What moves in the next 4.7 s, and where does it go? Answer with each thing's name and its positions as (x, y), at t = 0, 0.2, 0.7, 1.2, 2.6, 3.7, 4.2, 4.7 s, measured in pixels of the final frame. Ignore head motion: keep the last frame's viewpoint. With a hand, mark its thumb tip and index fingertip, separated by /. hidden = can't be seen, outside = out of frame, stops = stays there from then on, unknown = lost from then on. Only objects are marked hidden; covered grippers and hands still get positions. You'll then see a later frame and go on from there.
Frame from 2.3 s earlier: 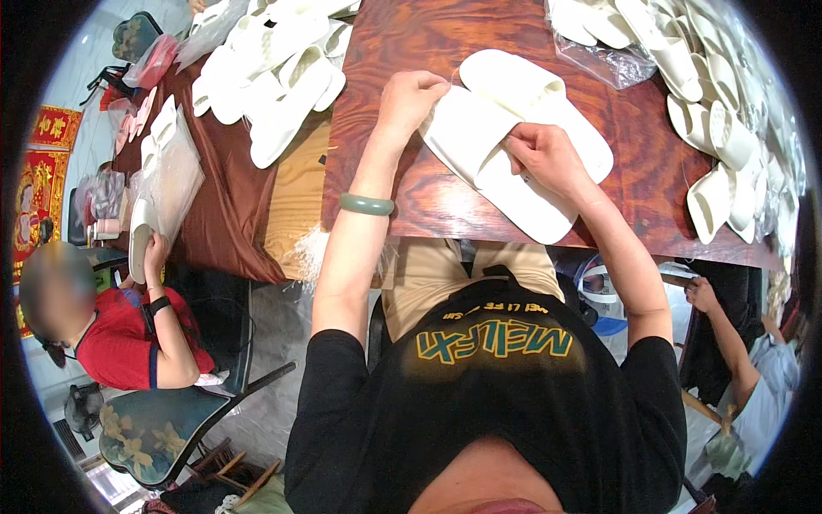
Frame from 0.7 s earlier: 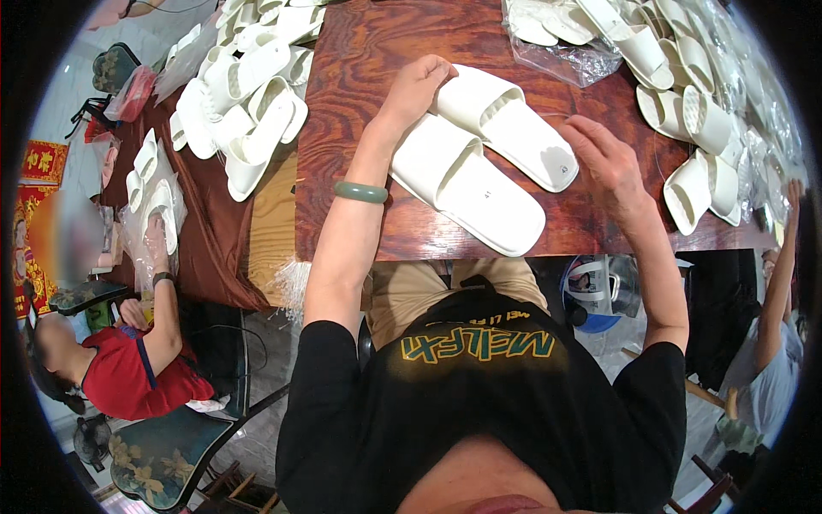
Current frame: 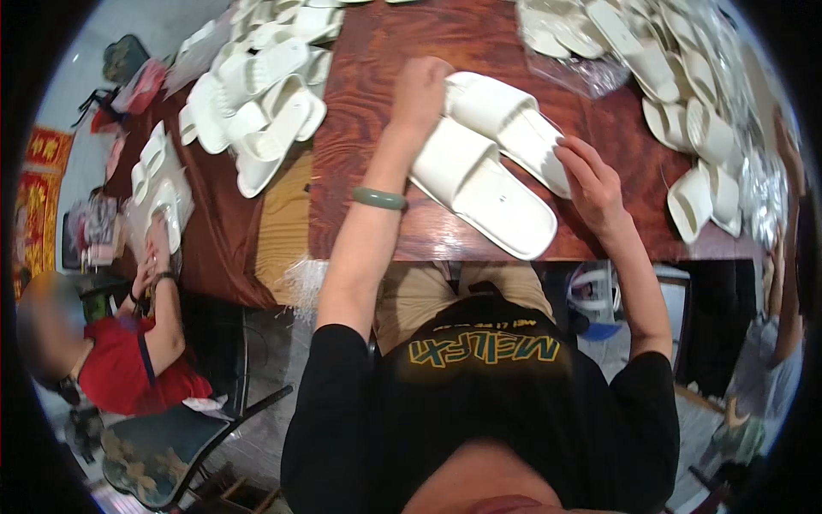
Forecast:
thin plastic tag string: (452, 77) (477, 77) (437, 72) (454, 68) (425, 65) (450, 76) hidden hidden
left hand: (446, 66)/(449, 69) (463, 67)/(472, 73) (426, 64)/(433, 65) (449, 68)/(455, 62) (406, 62)/(419, 58) (405, 174)/(403, 174) (375, 58)/(385, 59) (397, 57)/(404, 56)
right hand: (568, 163)/(562, 149) (568, 173)/(567, 159) (517, 137)/(514, 126) (514, 119)/(506, 114) (437, 65)/(435, 64) (461, 76)/(459, 73) unknown

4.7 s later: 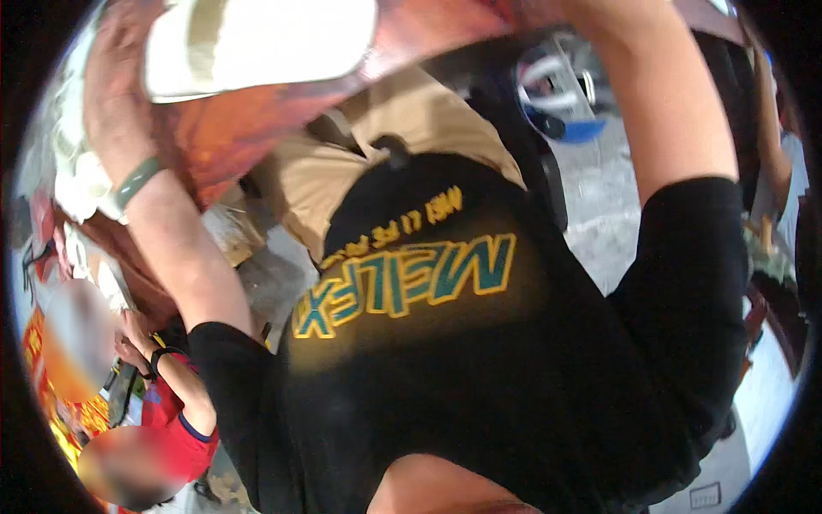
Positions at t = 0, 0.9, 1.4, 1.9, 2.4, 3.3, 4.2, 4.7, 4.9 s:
white slide slipper: (257, 41) (257, 41) (257, 41) (257, 41) (257, 41) (257, 41) (97, 150) (115, 174) (115, 174)
white slide slipper: outside outside outside outside outside outside (65, 116) (52, 137) (52, 137)
left hand: (138, 7)/outside outside outside outside outside (117, 315)/(114, 308) (196, 99)/(218, 103) (187, 122)/(209, 124) (186, 116)/(210, 117)
right hand: outside outside outside outside outside outside (111, 122)/(105, 111) unknown

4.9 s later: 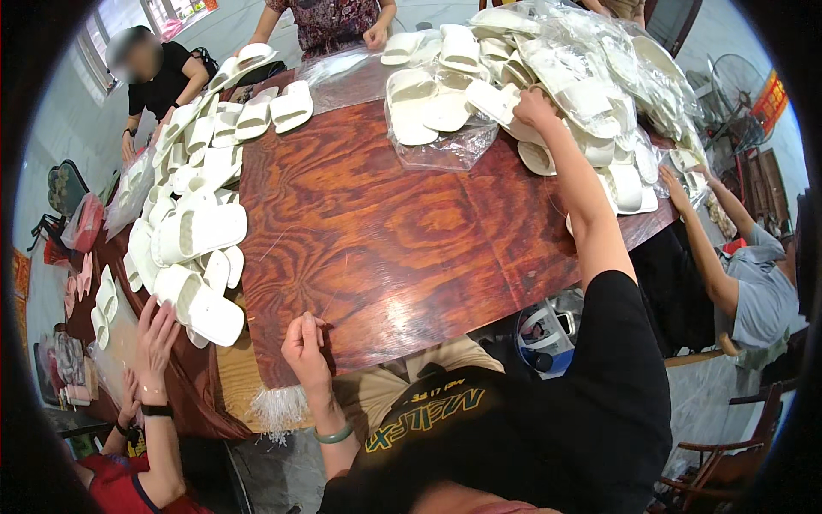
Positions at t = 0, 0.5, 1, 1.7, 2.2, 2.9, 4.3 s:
white slide slipper: (507, 112) (504, 135) (501, 133) (501, 133) (501, 133) (490, 130) (507, 149)
white slide slipper: (591, 214) (591, 214) (591, 214) (592, 217) (553, 222) stops
thin plastic tag string: hidden hidden (317, 290) (338, 288) stops
left hand: (306, 315)/(320, 325) (303, 318)/(316, 325) (301, 318)/(315, 327) (303, 317)/(317, 324) (301, 320)/(314, 328) (310, 317)/(323, 325) (322, 321)/(332, 326)
right hand: (516, 106)/(525, 95) (511, 122)/(512, 115) (582, 100)/(591, 68) (588, 213)/(596, 171) (585, 194)/(597, 176) (514, 141)/(502, 124) (417, 172)/(415, 168)

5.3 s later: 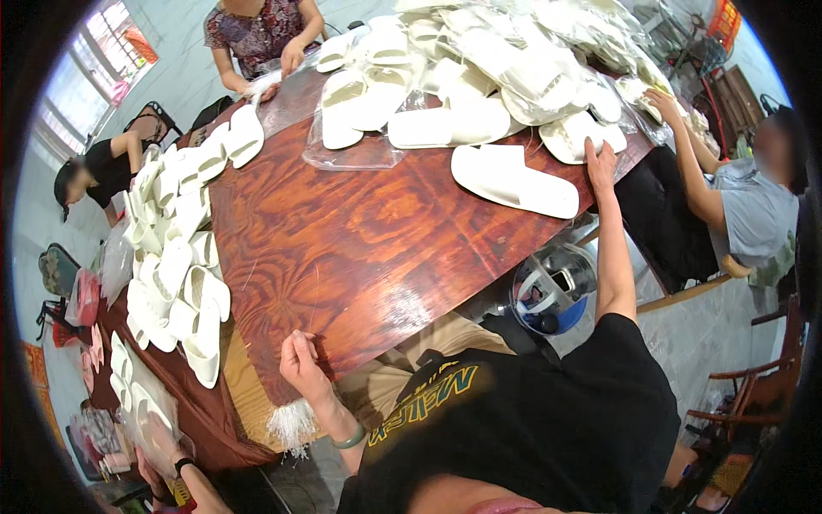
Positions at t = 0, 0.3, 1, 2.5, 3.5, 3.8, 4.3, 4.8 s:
white slide slipper: hidden hidden hidden hidden (320, 349) (326, 339) (349, 317) (331, 324)
white slide slipper: hidden hidden hidden hidden (281, 253) (333, 242) (327, 255) (322, 260)
thin plastic tag string: (324, 306) (318, 295) (333, 317) hidden hidden (293, 293) (332, 302) (379, 311)
left hand: (295, 333)/(310, 337) (304, 326)/(317, 332) (322, 326)/(336, 322) (112, 217)/(113, 203) (288, 339)/(280, 305) (282, 337)/(265, 312) (317, 299)/(283, 283) (357, 326)/(358, 323)
right hand: (587, 140)/(602, 139) (595, 145)/(608, 142) (351, 330)/(349, 328) (303, 246)/(300, 253) (294, 243)/(290, 236) (364, 216)/(343, 223) (390, 242)/(387, 238) (407, 295)/(397, 291)

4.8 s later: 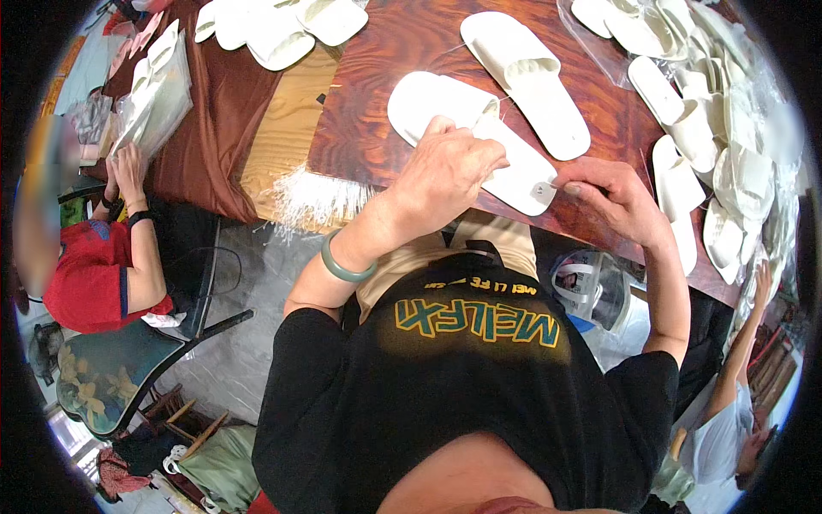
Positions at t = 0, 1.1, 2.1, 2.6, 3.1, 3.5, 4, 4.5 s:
white slide slipper: (525, 84) (525, 84) (519, 77) (518, 84) (506, 81) (503, 79) stops
thin plastic tag string: (529, 175) (422, 102) (506, 132) (548, 152) (461, 37) (455, 37) (426, 25) (439, 8)
left hand: (498, 167)/(500, 164) (408, 107)/(415, 97) (471, 35)/(459, 47) (458, 34)/(453, 46) (458, 33)/(458, 37) (455, 37)/(450, 40) (420, 8)/(418, 12) (423, 3)/(423, 15)
right hand: (567, 190)/(558, 176) (486, 116)/(485, 130) (594, 121)/(587, 107) (581, 166)/(569, 139) (527, 84)/(516, 68) (521, 75)/(512, 64) (442, 38)/(435, 30) (458, 13)/(448, 14)

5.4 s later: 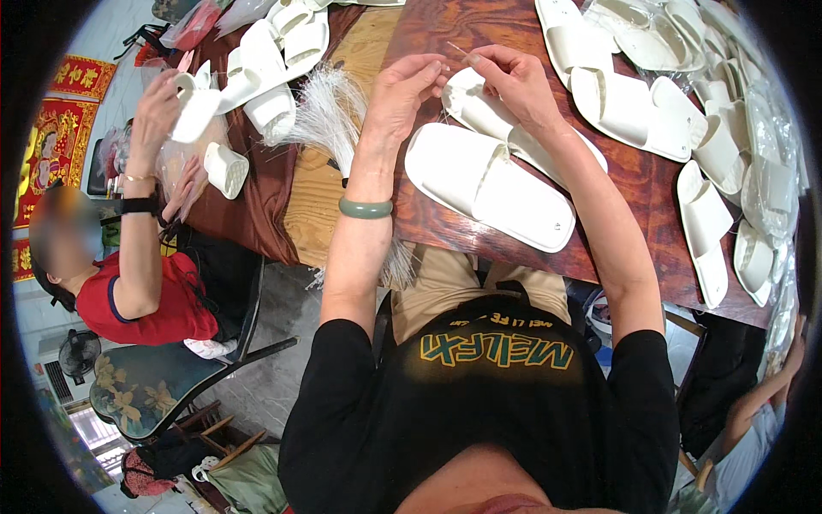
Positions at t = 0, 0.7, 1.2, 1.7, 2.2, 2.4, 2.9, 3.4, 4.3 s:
white slide slipper: (489, 186) (489, 186) (489, 186) (489, 186) (489, 186) (489, 186) (489, 186) (485, 190) (464, 149)
white slide slipper: (520, 128) (520, 128) (520, 128) (520, 128) (520, 128) (520, 128) (520, 128) (526, 125) (469, 78)
thin plastic tag string: (457, 51) (449, 67) (447, 66) (451, 64) (458, 67) (458, 69) hidden hidden hidden
left hand: (434, 65)/(442, 59) (432, 62)/(440, 56) (427, 59)/(435, 52) (433, 62)/(441, 55) (446, 69)/(451, 65) (445, 66)/(451, 64) (325, 82)/(332, 82) (368, 110)/(372, 109) (352, 172)/(357, 169)
right hand: (472, 61)/(466, 62) (464, 75)/(465, 77) (464, 75)/(464, 76) (467, 73)/(466, 74) (472, 72)/(470, 75) (468, 75)/(466, 74) (470, 68)/(473, 51) (528, 164)/(522, 138) (416, 141)/(393, 104)

